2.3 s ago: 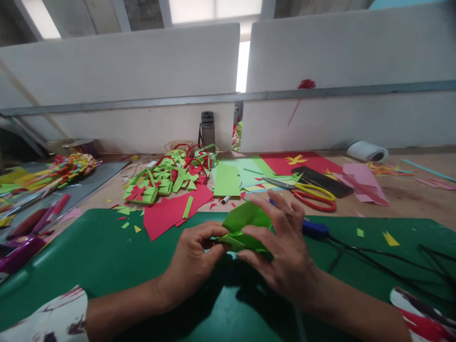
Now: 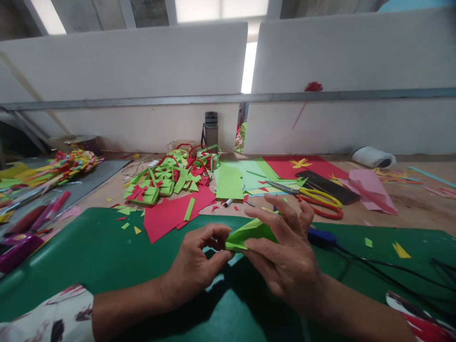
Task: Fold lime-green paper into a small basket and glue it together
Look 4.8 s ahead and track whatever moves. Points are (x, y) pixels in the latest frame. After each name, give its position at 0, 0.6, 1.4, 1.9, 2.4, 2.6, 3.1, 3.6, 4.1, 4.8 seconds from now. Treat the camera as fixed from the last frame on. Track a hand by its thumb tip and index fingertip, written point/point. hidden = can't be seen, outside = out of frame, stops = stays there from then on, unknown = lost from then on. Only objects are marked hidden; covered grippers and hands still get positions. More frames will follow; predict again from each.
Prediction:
lime-green folded paper basket: (248, 236) (247, 235) (246, 239) (248, 239) (246, 239) (247, 238) (245, 238) (232, 224) (234, 225) (237, 229)
left hand: (233, 254)/(235, 236) (234, 241)/(249, 234) (243, 266)/(250, 238) (245, 263)/(249, 250) (245, 260)/(247, 263) (243, 258)/(248, 265) (245, 269)/(248, 277) (226, 237)/(226, 241) (224, 240)/(223, 242) (224, 241)/(216, 207)
right hand: (251, 243)/(246, 252) (247, 243)/(245, 251) (246, 239)/(248, 247) (244, 238)/(249, 248) (242, 240)/(247, 251) (243, 239)/(246, 250) (237, 245)/(243, 255) (282, 222)/(276, 211) (261, 238)/(262, 230) (258, 243)/(263, 249)

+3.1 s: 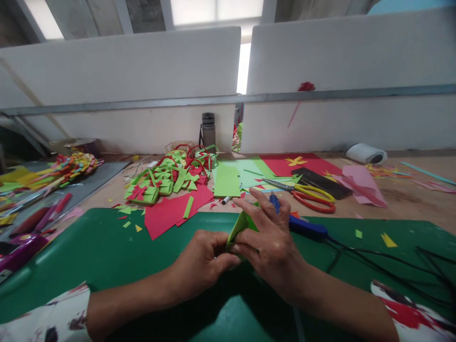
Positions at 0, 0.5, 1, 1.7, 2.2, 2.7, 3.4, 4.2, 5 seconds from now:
lime-green folded paper basket: (240, 231) (228, 218) (230, 219) (233, 223) (234, 218) (232, 223) (234, 222) (230, 231) (228, 226)
left hand: (241, 259)/(243, 266) (222, 230)/(223, 235) (220, 233)/(220, 236) (220, 234)/(213, 203) (221, 234)/(218, 226) (218, 232)/(215, 234) (221, 237)/(221, 228) (220, 244)/(220, 214) (217, 248)/(218, 248)
right hand: (233, 237)/(238, 247) (273, 214)/(268, 204) (255, 230)/(256, 223) (252, 235)/(256, 241) (253, 233)/(258, 240) (249, 237)/(249, 237) (248, 239)/(245, 231) (245, 245)/(237, 225) (247, 246)/(249, 254)

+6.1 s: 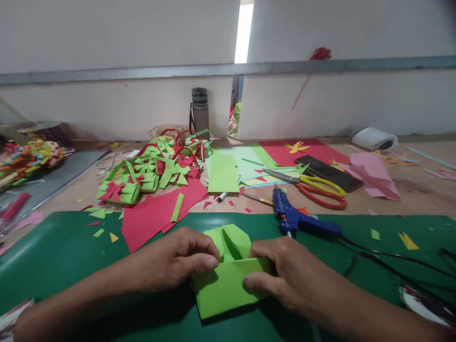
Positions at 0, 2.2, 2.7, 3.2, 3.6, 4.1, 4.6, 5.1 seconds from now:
lime-green folded paper basket: (228, 271) (233, 280) (233, 281) (232, 290) stops
blue hot glue gun: (295, 218) hidden (293, 234) (291, 216) (311, 200) (327, 199) (356, 186) (318, 205)
thin brown stick: (259, 199) hidden (256, 237) (255, 211) (262, 177) (268, 188) (279, 203) hidden
left hand: (220, 263)/(217, 277) (214, 258)/(224, 263) (211, 261)/(221, 268) (241, 225)/(229, 230) (297, 228)/(290, 231) (289, 215)/(293, 231) (281, 209)/(288, 216) (283, 205)/(275, 211)

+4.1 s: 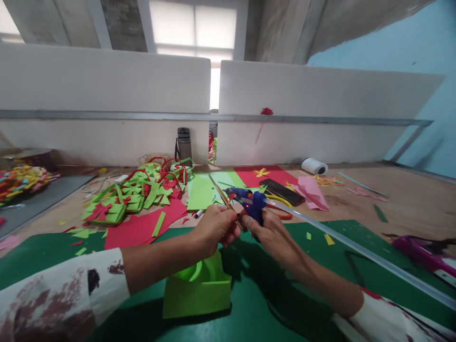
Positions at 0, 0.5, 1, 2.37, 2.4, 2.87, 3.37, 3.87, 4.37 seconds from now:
blue hot glue gun: (251, 203) (264, 195) (248, 207) (238, 212) (238, 212) (234, 217) (233, 219) (235, 219) (239, 214)
thin brown stick: (225, 200) (237, 213) hidden hidden hidden hidden (246, 207) stops
left hand: (238, 219)/(239, 228) (238, 217)/(242, 221) (229, 209)/(228, 215) (200, 202)/(204, 207) (202, 203)/(207, 207) (216, 213)/(217, 215) (213, 214)/(217, 217) (207, 212)/(209, 218) (206, 206)/(209, 212)
right hand: (240, 214)/(240, 224) (251, 205)/(248, 207) (241, 217)/(236, 222) (228, 223)/(226, 225) (227, 224)/(225, 226) (224, 233)/(221, 229) (222, 235)/(220, 226) (225, 234)/(222, 231) (233, 220)/(229, 227)

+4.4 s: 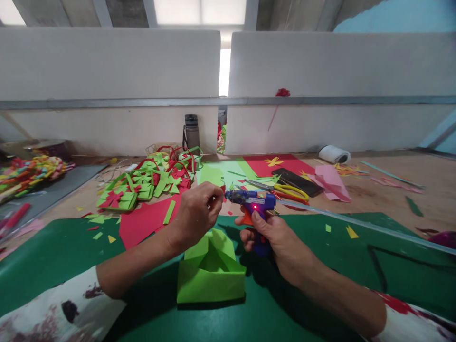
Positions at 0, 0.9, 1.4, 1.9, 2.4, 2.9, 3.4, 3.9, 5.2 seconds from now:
lime-green folded paper basket: (211, 270) (211, 270) (211, 270) (211, 270) (211, 270) (211, 270) (220, 264) (227, 266) (228, 271)
blue hot glue gun: (255, 204) (255, 209) (255, 209) (273, 194) (267, 198) (258, 204) (238, 218) (214, 224) (219, 227)
left hand: (218, 196)/(221, 201) (231, 211)/(229, 214) (217, 195)/(223, 195) (205, 189)/(205, 191) (196, 196)/(200, 200) (199, 200)/(196, 207) (231, 306)/(212, 284) (229, 298)/(217, 275) (226, 295)/(218, 279)
right hand: (248, 210)/(243, 217) (244, 213)/(237, 222) (246, 216)/(237, 227) (262, 202)/(257, 209) (258, 208)/(251, 213) (249, 219)/(240, 216) (247, 246)/(252, 244) (225, 241)/(235, 239) (230, 247)/(240, 246)

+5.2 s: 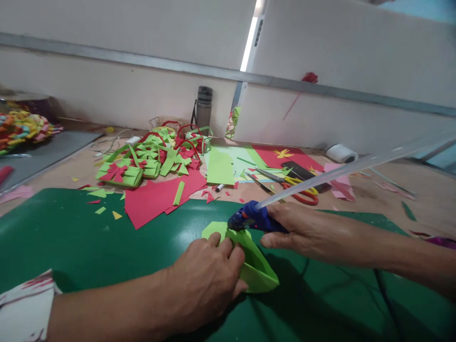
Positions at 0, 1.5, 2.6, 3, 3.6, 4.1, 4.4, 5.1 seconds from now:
lime-green folded paper basket: (244, 257) (245, 255) (238, 248) (237, 249) (236, 251) (233, 250) (226, 254) (226, 253)
blue hot glue gun: (255, 218) (288, 180) (280, 200) stops
left hand: (247, 282)/(237, 266) (245, 286)/(237, 265) (243, 275)/(237, 255) (250, 279)/(237, 256) (242, 271)/(235, 256) (236, 267)/(238, 235) (208, 258)/(219, 222) (209, 224)/(221, 236)
right hand: (262, 239)/(269, 237) (288, 192)/(278, 172) (247, 231)/(240, 236) (242, 242)/(230, 234) (239, 246)/(224, 232) (244, 238)/(222, 232) (247, 240)/(225, 237) (247, 242)/(226, 238)

